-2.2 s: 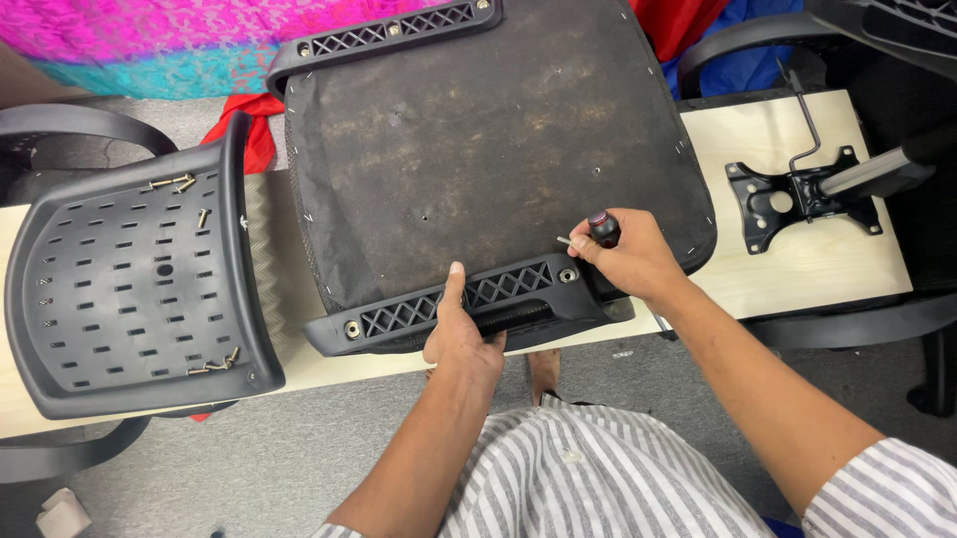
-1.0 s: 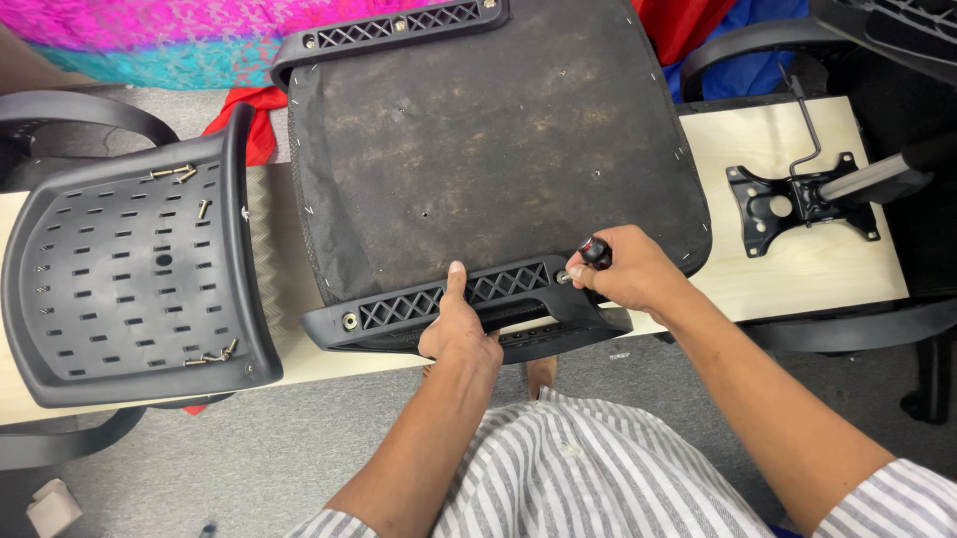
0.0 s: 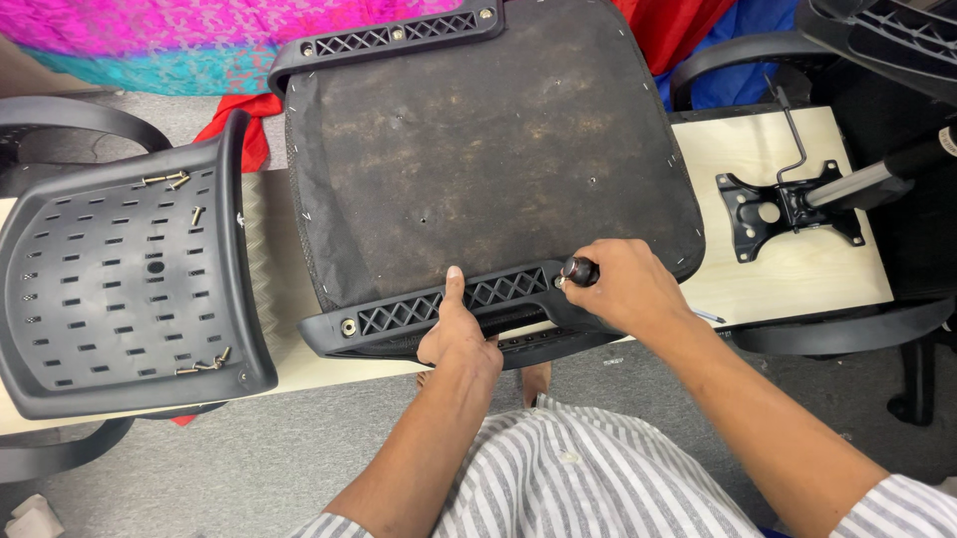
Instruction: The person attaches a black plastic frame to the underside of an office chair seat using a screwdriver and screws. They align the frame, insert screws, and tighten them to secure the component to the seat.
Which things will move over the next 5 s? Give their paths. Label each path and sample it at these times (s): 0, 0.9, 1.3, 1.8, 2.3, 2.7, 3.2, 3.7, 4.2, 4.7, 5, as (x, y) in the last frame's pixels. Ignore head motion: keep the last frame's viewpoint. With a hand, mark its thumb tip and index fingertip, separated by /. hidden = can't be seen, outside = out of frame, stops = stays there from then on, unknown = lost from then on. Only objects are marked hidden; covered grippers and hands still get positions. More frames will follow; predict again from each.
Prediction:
screwdriver with black and red handle: (585, 273) (576, 270) (600, 262) (659, 254) (653, 232) (638, 237) (628, 245) (623, 257) (628, 249) stops
silver screw: (561, 281) (568, 278) (572, 277) (588, 287) stops
left hand: (452, 274)/(464, 300) (457, 270)/(472, 303) (450, 266)/(466, 302) (445, 269)/(470, 311) (443, 264)/(464, 306) (444, 266)/(466, 306) (465, 261)/(468, 309) (461, 262)/(462, 309) (466, 264)/(462, 313) stops
right hand: (569, 286)/(581, 283) (569, 281)/(584, 282) (577, 273)/(603, 262) (663, 237)/(686, 160) (669, 234)/(673, 175) (647, 240)/(650, 186) (633, 259)/(632, 200) (626, 275)/(633, 213) (609, 275)/(628, 218) (620, 266)/(651, 219) (624, 278)/(646, 231)

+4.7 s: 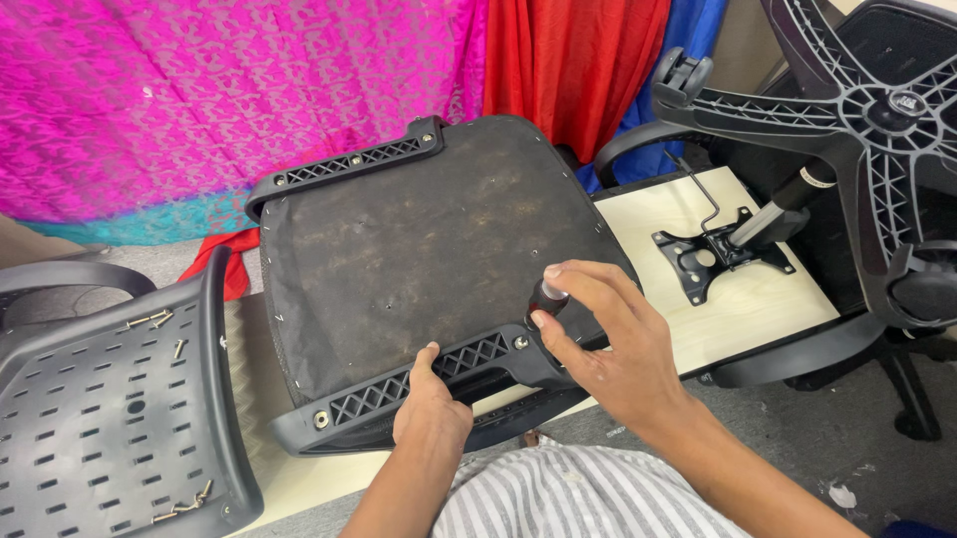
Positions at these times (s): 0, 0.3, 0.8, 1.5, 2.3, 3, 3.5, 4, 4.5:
right hand: (539, 318)/(548, 275) (545, 328)/(548, 286) (544, 315)/(553, 282) (540, 307)/(548, 271) (551, 306)/(559, 273) stops

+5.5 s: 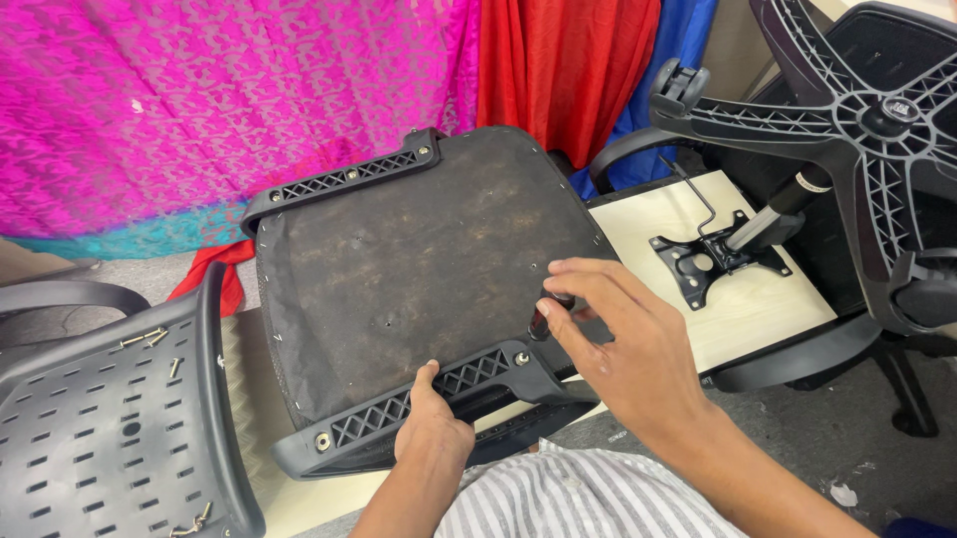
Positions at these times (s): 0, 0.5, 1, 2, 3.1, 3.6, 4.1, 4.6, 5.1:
left hand: (425, 363)/(435, 412) (424, 362)/(434, 412) (424, 363)/(437, 413) (422, 360)/(436, 408) (389, 369)/(424, 414) stops
right hand: (545, 309)/(550, 285) (547, 314)/(551, 275) (536, 317)/(547, 297) (534, 323)/(536, 294) (552, 326)/(540, 287) (545, 325)/(553, 288) (541, 326)/(544, 303) (552, 329)/(538, 288) (547, 322)/(542, 295)

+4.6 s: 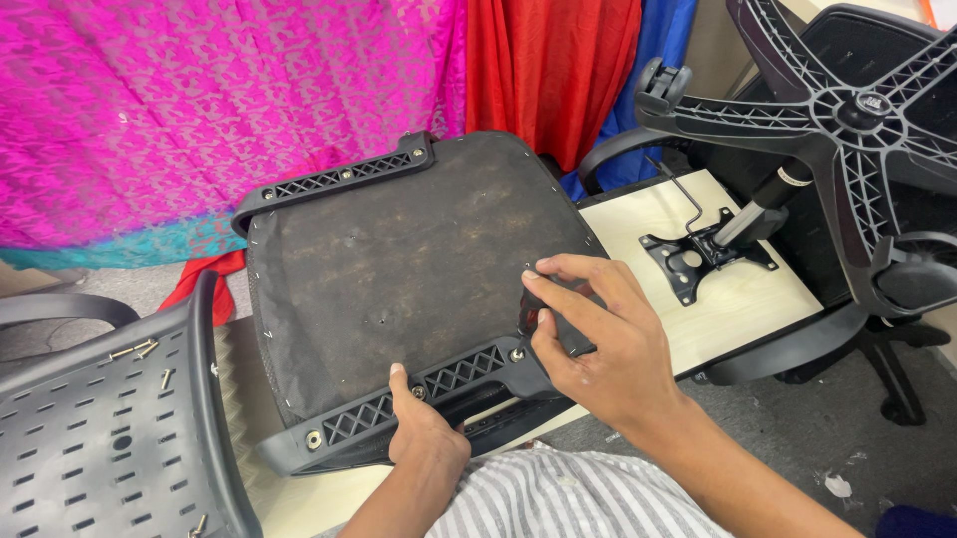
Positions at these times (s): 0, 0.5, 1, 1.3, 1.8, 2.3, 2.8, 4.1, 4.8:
right hand: (543, 315)/(528, 274) (538, 308)/(532, 280) (527, 310)/(525, 279) (540, 306)/(529, 271) (536, 306)/(524, 270) (530, 309)/(531, 273) (531, 306)/(532, 277) (520, 307)/(539, 277) (533, 306)/(538, 271)

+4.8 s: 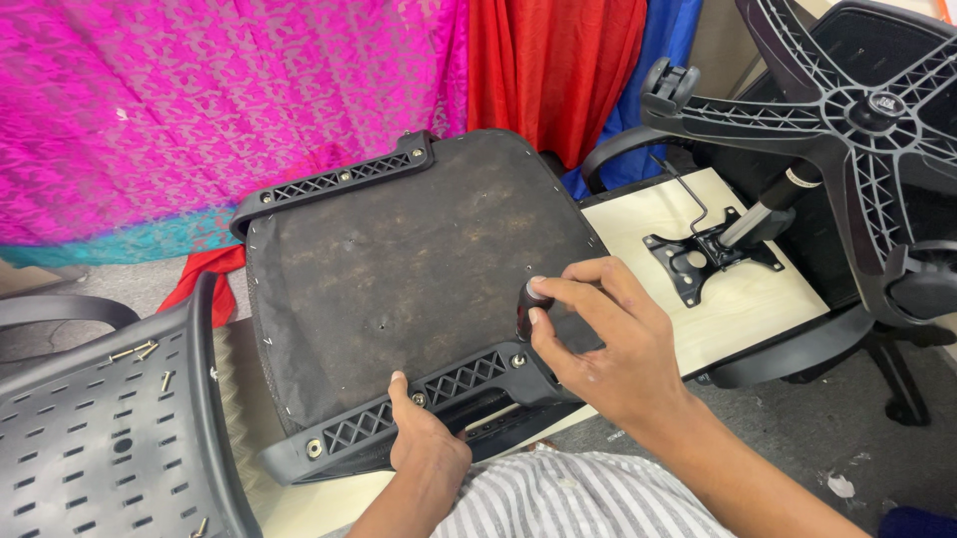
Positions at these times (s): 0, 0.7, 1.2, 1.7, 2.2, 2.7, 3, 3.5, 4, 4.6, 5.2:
right hand: (535, 315)/(540, 281) (537, 315)/(536, 286) (516, 315)/(535, 298) (541, 311)/(545, 284) (535, 315)/(533, 286) (526, 318)/(530, 295) (536, 319)/(529, 284) (543, 323)/(531, 285) (538, 320)/(537, 281) (535, 316)/(546, 293) (542, 322)/(541, 283)

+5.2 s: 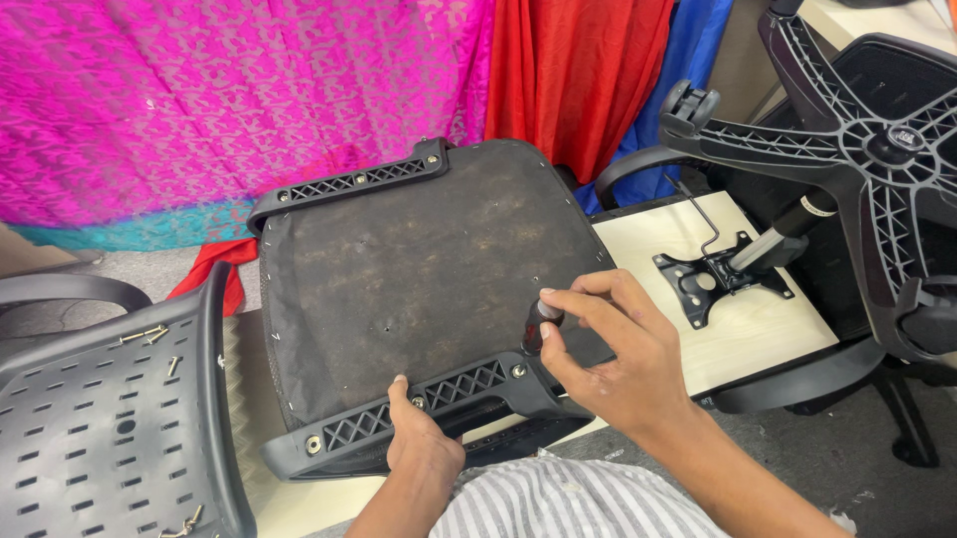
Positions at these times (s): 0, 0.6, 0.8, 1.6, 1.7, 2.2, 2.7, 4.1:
left hand: (395, 378)/(424, 424) (392, 378)/(420, 427) (392, 378)/(420, 430) (355, 398)/(408, 419) (347, 406)/(407, 427) (340, 430)/(406, 438) (341, 430)/(406, 438) (346, 432)/(407, 430)
right hand: (548, 330)/(549, 292) (547, 334)/(546, 300) (550, 337)/(543, 300) (533, 346)/(549, 320) (540, 348)/(546, 318) (525, 339)/(527, 318) (532, 342)/(525, 316) (528, 340)/(536, 313)

